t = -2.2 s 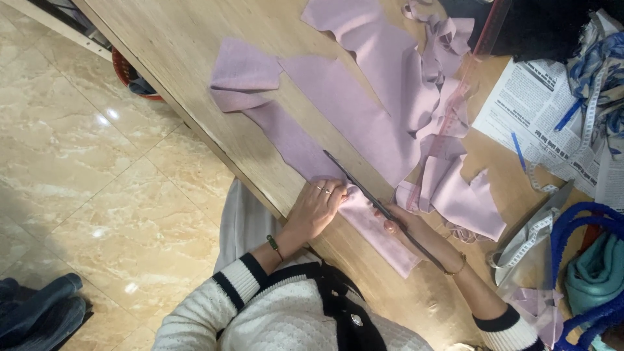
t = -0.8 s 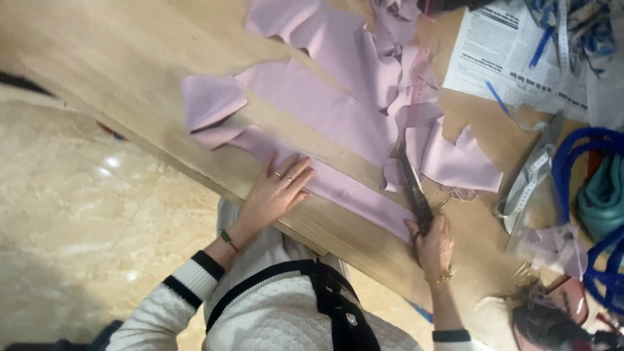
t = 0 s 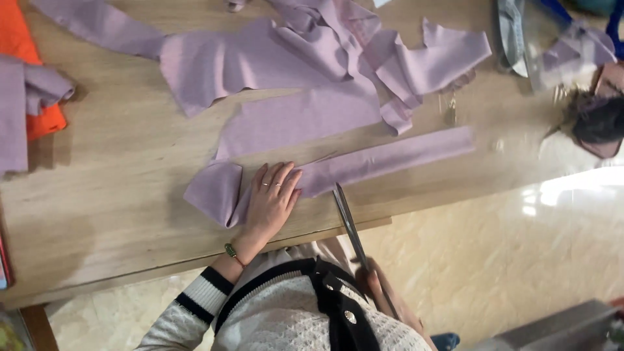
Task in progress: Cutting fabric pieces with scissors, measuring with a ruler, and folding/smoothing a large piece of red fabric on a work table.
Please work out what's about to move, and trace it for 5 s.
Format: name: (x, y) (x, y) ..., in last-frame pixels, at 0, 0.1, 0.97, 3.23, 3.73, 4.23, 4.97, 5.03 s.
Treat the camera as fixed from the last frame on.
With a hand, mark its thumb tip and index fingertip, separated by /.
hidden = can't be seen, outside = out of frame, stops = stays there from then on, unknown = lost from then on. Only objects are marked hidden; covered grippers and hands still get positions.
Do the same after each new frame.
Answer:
large metal scissors: (359, 249) (347, 238) (413, 197) hidden hidden hidden hidden hidden
long folded pink fabric strip: (385, 159) (388, 157) (397, 157) hidden (259, 172) (266, 159) outside outside
small pink fabric offcut: (226, 193) (225, 191) (241, 187) hidden hidden hidden hidden hidden
left hand: (300, 189)/(301, 171) (300, 189)/(301, 170) (217, 210)/(210, 195) unknown
right hand: (350, 285)/(343, 281) (346, 270)/(338, 269) (412, 214)/(399, 208) unknown

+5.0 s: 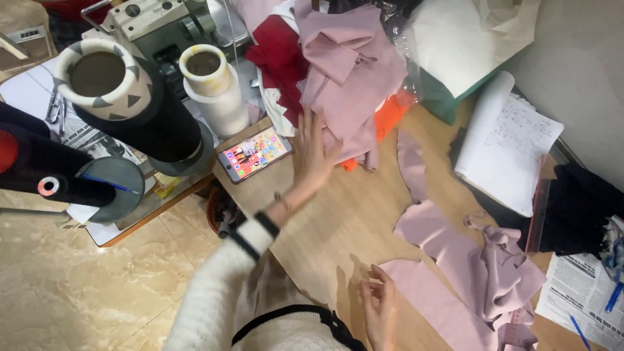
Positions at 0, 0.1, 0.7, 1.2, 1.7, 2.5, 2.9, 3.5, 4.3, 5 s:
white square tailor's chalk: (81, 214) (81, 214) (81, 214) (81, 214) (81, 214) (81, 209) (103, 233) (291, 184) stops
blue pen: (105, 182) (105, 182) (105, 182) (105, 182) (105, 182) (105, 182) (105, 182) (105, 182) (198, 196) (325, 179)
left hand: (337, 135)/(318, 103) (336, 147)/(320, 114) (279, 187)/(244, 162) (175, 161)/(116, 156) (154, 189)/(145, 184) (84, 211)/(87, 222) (109, 238)/(115, 246) (226, 194)/(225, 189) (217, 212)/(227, 210) (349, 263)/(355, 235)
right hand: (364, 285)/(373, 268) (359, 285)/(368, 268) (349, 287)/(359, 265) (341, 291)/(350, 266) (338, 293)/(346, 268) (327, 297)/(329, 270) (331, 299)/(332, 272) (326, 298)/(328, 271) (324, 298)/(325, 272) outside

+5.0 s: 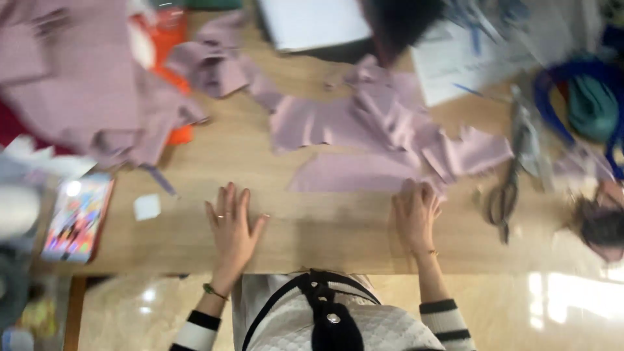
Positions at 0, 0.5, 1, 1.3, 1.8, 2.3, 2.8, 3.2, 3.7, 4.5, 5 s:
large metal scissors: (509, 180) (520, 183) (529, 169) (538, 163) (525, 161) (525, 161) (525, 161) (525, 161) hidden hidden hidden
long folded pink fabric strip: (29, 41) (29, 41) (29, 41) (29, 41) (29, 41) (29, 41) (29, 41) (29, 41) (29, 41) outside outside
bunch of pink fabric scraps: (380, 132) (388, 127) (465, 126) (481, 121) (502, 112) (495, 107) (470, 99) stops
stack of large pink fabric pieces: (78, 83) (78, 83) (78, 83) (78, 83) (78, 83) (78, 83) (65, 68) (53, 49) (53, 49) (72, 64) (74, 64)
left hand: (263, 216)/(246, 192) (332, 135)/(311, 97) (480, 137)/(480, 109) (492, 124)/(496, 92) (333, 188)/(320, 166) (295, 150)/(287, 127) (159, 37)/(147, 8) outside outside (60, 71)/(30, 97) (49, 73)/(22, 81)
right hand: (394, 200)/(408, 182) (487, 201)/(505, 194) (497, 185)/(512, 172) (512, 163)/(527, 151) (479, 171)/(499, 155) (446, 120)/(455, 108) (352, 174)/(352, 153) stops

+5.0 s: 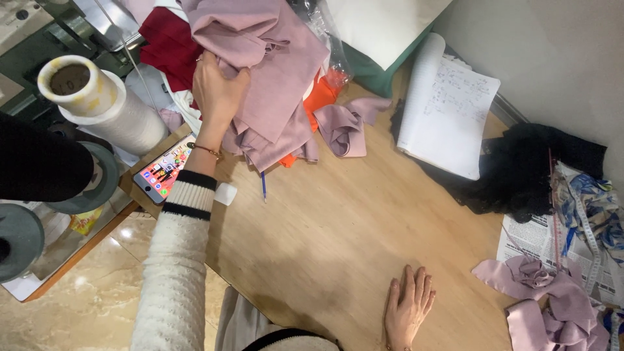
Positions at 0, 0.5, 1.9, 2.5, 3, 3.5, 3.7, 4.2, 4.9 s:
long folded pink fabric strip: (232, 31) (282, 40) hidden hidden hidden hidden hidden hidden hidden
blue pen: (263, 183) (263, 183) (263, 183) (263, 183) (263, 183) (263, 183) (260, 168) (300, 194) (341, 227)
stack of large pink fabric pieces: (265, 76) (286, 84) (354, 90) stops
large red fabric: (168, 47) (168, 47) (209, 62) (234, 81) stops
left hand: (243, 70)/(223, 64) (281, 74)/(278, 56) (254, 85)/(260, 61) (296, 152)/(300, 150) (279, 132)/(278, 134) (246, 214)/(248, 209) (246, 223)/(251, 221) (264, 209)/(271, 214) (299, 212)/(302, 223)
right hand: (395, 284)/(409, 268) (395, 282)/(409, 266) (395, 283)/(410, 267) (396, 282)/(409, 266) (395, 281)/(409, 266) (305, 226)/(305, 212) (257, 183)/(260, 171) (297, 200)/(297, 190) (338, 226)/(339, 223)

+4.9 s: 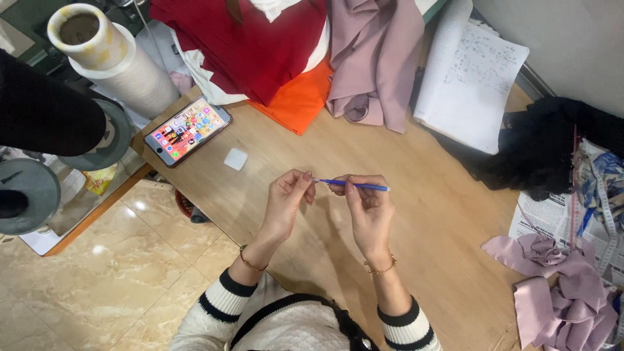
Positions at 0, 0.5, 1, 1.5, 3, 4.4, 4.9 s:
blue pen: (353, 184) (359, 186) (461, 194) (513, 197) (511, 202) stops
large red fabric: (249, 44) (249, 44) (249, 44) (238, 43) (427, 275) (517, 262) (477, 269)
left hand: (310, 172)/(312, 184) (326, 186)/(328, 197) (299, 138)/(291, 135) (221, 20)/(191, 35) (402, 262)/(397, 237) (370, 115)/(405, 99) (359, 85)/(366, 86)
right hand: (349, 185)/(351, 181) (351, 189)/(338, 191) (453, 191)/(452, 192) (507, 206)/(517, 199) (470, 311)/(491, 307) unknown

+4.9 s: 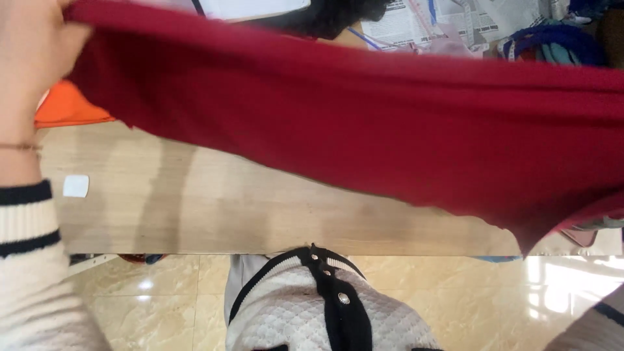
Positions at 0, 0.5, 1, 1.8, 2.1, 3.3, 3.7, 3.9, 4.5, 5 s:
large red fabric: (361, 122) (330, 169) (324, 182) (311, 186) (305, 183) (317, 183) (314, 184) (312, 186) (315, 182) (310, 182)
long transparent pink ruler: (417, 20) (417, 20) (417, 20) (417, 20) (417, 20) hidden (452, 78) (429, 127) (345, 162) (321, 163)
left hand: (87, 34)/(95, 30) (105, 207)/(123, 188) (209, 181)/(200, 169) (218, 115)/(221, 110) (215, 118)/(215, 111) (188, 123)/(184, 119) (172, 125)/(177, 122) (168, 133)/(170, 130) (169, 160)/(178, 159) (172, 155)/(174, 152)

